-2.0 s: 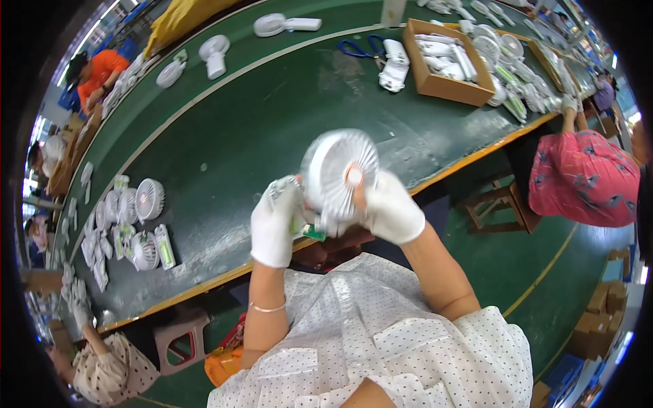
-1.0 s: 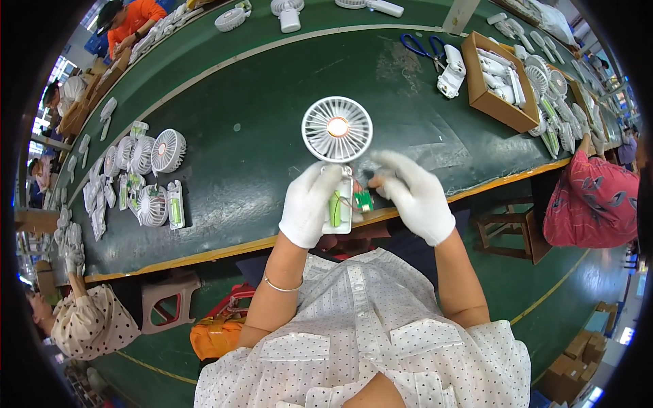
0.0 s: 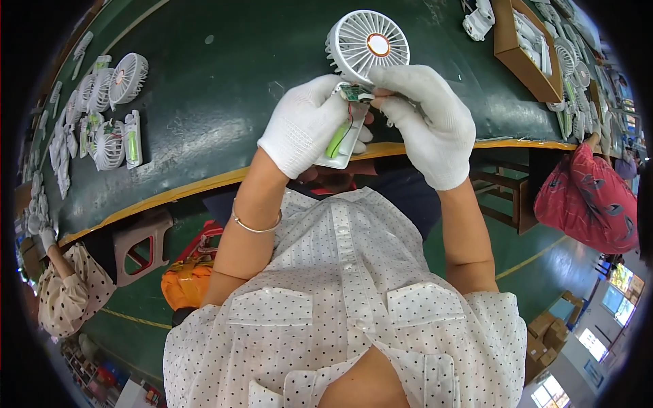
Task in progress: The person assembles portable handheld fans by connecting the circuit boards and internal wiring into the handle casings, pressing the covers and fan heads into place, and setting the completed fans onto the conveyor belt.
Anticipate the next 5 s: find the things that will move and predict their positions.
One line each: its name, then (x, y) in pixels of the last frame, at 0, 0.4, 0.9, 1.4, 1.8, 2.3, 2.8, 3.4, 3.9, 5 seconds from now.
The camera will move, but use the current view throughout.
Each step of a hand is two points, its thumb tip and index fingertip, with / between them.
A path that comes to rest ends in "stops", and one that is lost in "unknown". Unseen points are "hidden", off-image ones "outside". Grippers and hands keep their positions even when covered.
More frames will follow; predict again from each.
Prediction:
white handheld fan: (363, 67) (351, 62) (367, 59) (347, 61) (343, 61) (337, 62) (333, 68) (341, 61) (291, 52) (262, 53)
white plastic handle cover: (477, 23) (477, 23) (477, 23) (477, 23) (477, 23) (477, 23) (477, 23) (477, 23) hidden (374, 67)
left hand: (354, 91)/(363, 99) (352, 94)/(362, 98) (350, 102)/(358, 104) (344, 76)/(362, 97) (350, 79)/(364, 95) (349, 78)/(365, 96) (344, 83)/(358, 98) (362, 94)/(360, 110) (332, 87)/(348, 81) (323, 87)/(324, 69)
right hand: (385, 103)/(375, 78) (368, 112)/(355, 84) (372, 100)/(353, 75) (376, 103)/(372, 82) (376, 105)/(370, 86) (380, 107)/(365, 85) (369, 115)/(349, 97) (365, 123)/(355, 115) (469, 49)/(444, 17) (397, 93)/(397, 56)

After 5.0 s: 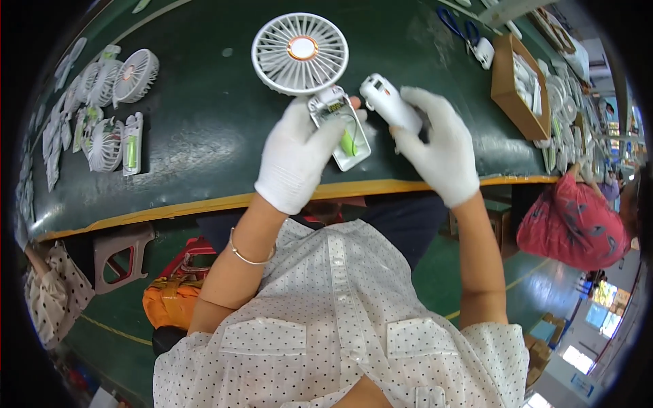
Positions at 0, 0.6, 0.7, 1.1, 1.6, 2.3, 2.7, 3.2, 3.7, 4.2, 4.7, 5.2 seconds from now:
white handheld fan: (310, 78) (311, 54) (310, 60) (316, 87) (271, 45) outside outside stops
white handheld fan: hidden hidden hidden hidden hidden hidden hidden hidden hidden hidden (293, 7) (379, 3)
white plastic handle cover: (391, 104) (341, 114) (340, 110) (361, 151) (321, 106) outside outside stops
left hand: (341, 118)/(340, 99) (341, 125)/(345, 83) (335, 120)/(338, 84) (345, 127)/(349, 104) (325, 103)/(335, 80) (327, 104)/(335, 87) (341, 126)/(337, 93) (348, 130)/(340, 95) (359, 116)/(357, 97) (326, 92)/(343, 84) (298, 96)/(328, 85) (351, 121)/(355, 130)
right hand: (404, 130)/(409, 93) (354, 159)/(358, 112) (347, 161)/(346, 120) (344, 173)/(347, 141) (345, 146)/(339, 145) outside outside outside outside (301, 12)/(292, 8) (375, 104)/(364, 93) (357, 45)/(330, 50)

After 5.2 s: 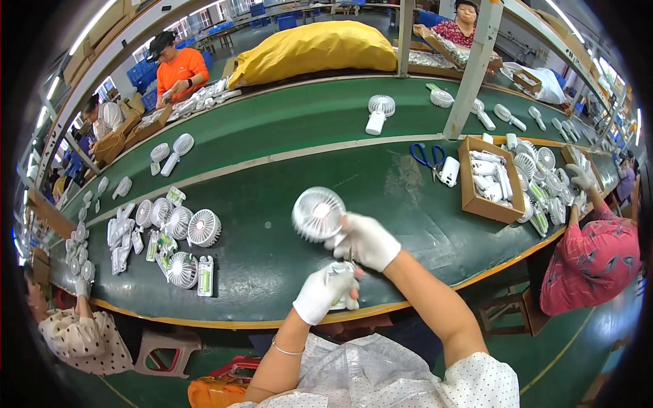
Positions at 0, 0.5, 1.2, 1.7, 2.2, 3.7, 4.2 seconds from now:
white handheld fan: (323, 226) (343, 219) (318, 229) (321, 230) (324, 231) (297, 231) (294, 233)
left hand: (348, 270)/(356, 273) (331, 246)/(331, 240) (314, 240)/(328, 244) (307, 244)/(316, 252) (316, 239)/(333, 244) (310, 240)/(321, 234) (313, 238)/(318, 228)
right hand: (344, 218)/(330, 221) (350, 226)/(342, 211) (344, 238)/(332, 228) (332, 264)/(319, 260) (336, 247)/(330, 236) (329, 258)/(324, 247) (330, 250)/(330, 243)

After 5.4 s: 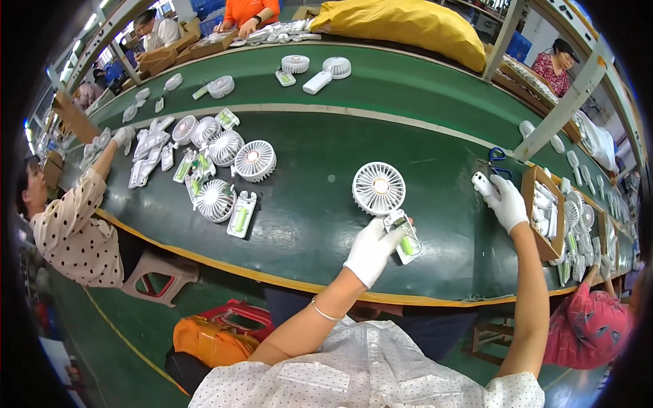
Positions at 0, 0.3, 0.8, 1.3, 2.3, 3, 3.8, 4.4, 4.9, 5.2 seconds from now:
white handheld fan: (385, 202) (377, 197) (376, 201) (383, 219) (442, 93) (469, 107) stops
white handheld fan: (293, 67) (293, 67) (293, 67) (293, 67) (293, 67) (295, 68) (351, 171) (383, 260) (433, 237) (441, 219)
white plastic handle cover: (485, 188) (422, 217) (392, 230) (401, 260) hidden (475, 122) stops
left hand: (402, 230)/(407, 220) (399, 229)/(399, 217) (401, 238)/(404, 207) (408, 248)/(411, 229) (419, 241)/(424, 226) (422, 239)/(428, 228) (401, 223)/(401, 208) (436, 287)/(429, 294) (390, 214)/(394, 210) (396, 232)/(397, 214)
right hand: (491, 198)/(494, 178) (429, 233)/(437, 206) (403, 261)/(406, 231) (398, 276)/(395, 262) (417, 105)/(417, 94) (352, 94)/(358, 91) (415, 238)/(414, 231) (404, 213)/(382, 207) (459, 212)/(430, 194) (436, 199)/(424, 189)

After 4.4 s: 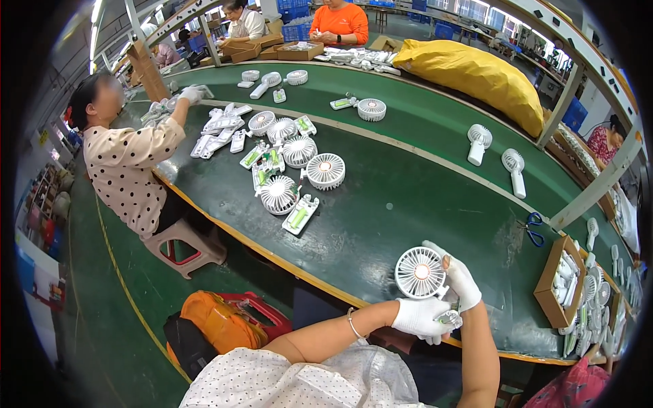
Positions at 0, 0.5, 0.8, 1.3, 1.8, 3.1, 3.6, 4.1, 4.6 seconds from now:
white handheld fan: (425, 284) (470, 266) (468, 255) (462, 269) (437, 245) (437, 243) (443, 250) stops
left hand: (454, 328)/(445, 334) (432, 253)/(436, 251) (433, 271)/(437, 256) (441, 281)/(439, 284) (426, 259)/(427, 265) (425, 255)/(431, 263) (424, 253)/(433, 269) (424, 252)/(433, 266) (423, 244)/(432, 258)
right hand: (444, 255)/(425, 247) (491, 264)/(470, 244) (475, 249)/(466, 238) (462, 258)/(460, 243) (436, 283)/(429, 267) (439, 269)/(439, 259) (440, 273)/(437, 265) (438, 273)/(434, 267) (430, 280)/(429, 271)

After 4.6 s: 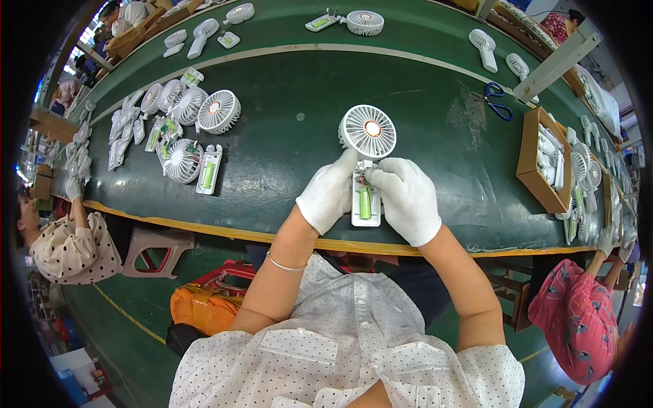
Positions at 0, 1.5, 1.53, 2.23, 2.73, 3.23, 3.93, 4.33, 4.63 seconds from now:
white handheld fan: (367, 149) (344, 137) (345, 138) (361, 140) (359, 138) (352, 140) (331, 152) (367, 164) (369, 159)
white plastic handle cover: hidden hidden hidden hidden (469, 139) (412, 161) (366, 181) (386, 207) (387, 203)
left hand: (354, 146)/(374, 160) (366, 166)/(372, 156) (367, 167)/(373, 156) (383, 174)/(388, 165) (377, 171)/(382, 163) (371, 172)/(375, 161) (359, 167)/(366, 151) (384, 191)/(393, 175) (384, 190)/(393, 172)
right hand: (380, 187)/(373, 177) (381, 178)/(376, 167) (386, 176)/(381, 165) (555, 165)/(560, 166) (486, 146)/(482, 126) (421, 183)/(424, 151) (383, 212)/(372, 189) (380, 221)/(378, 215) (375, 218)/(375, 223)

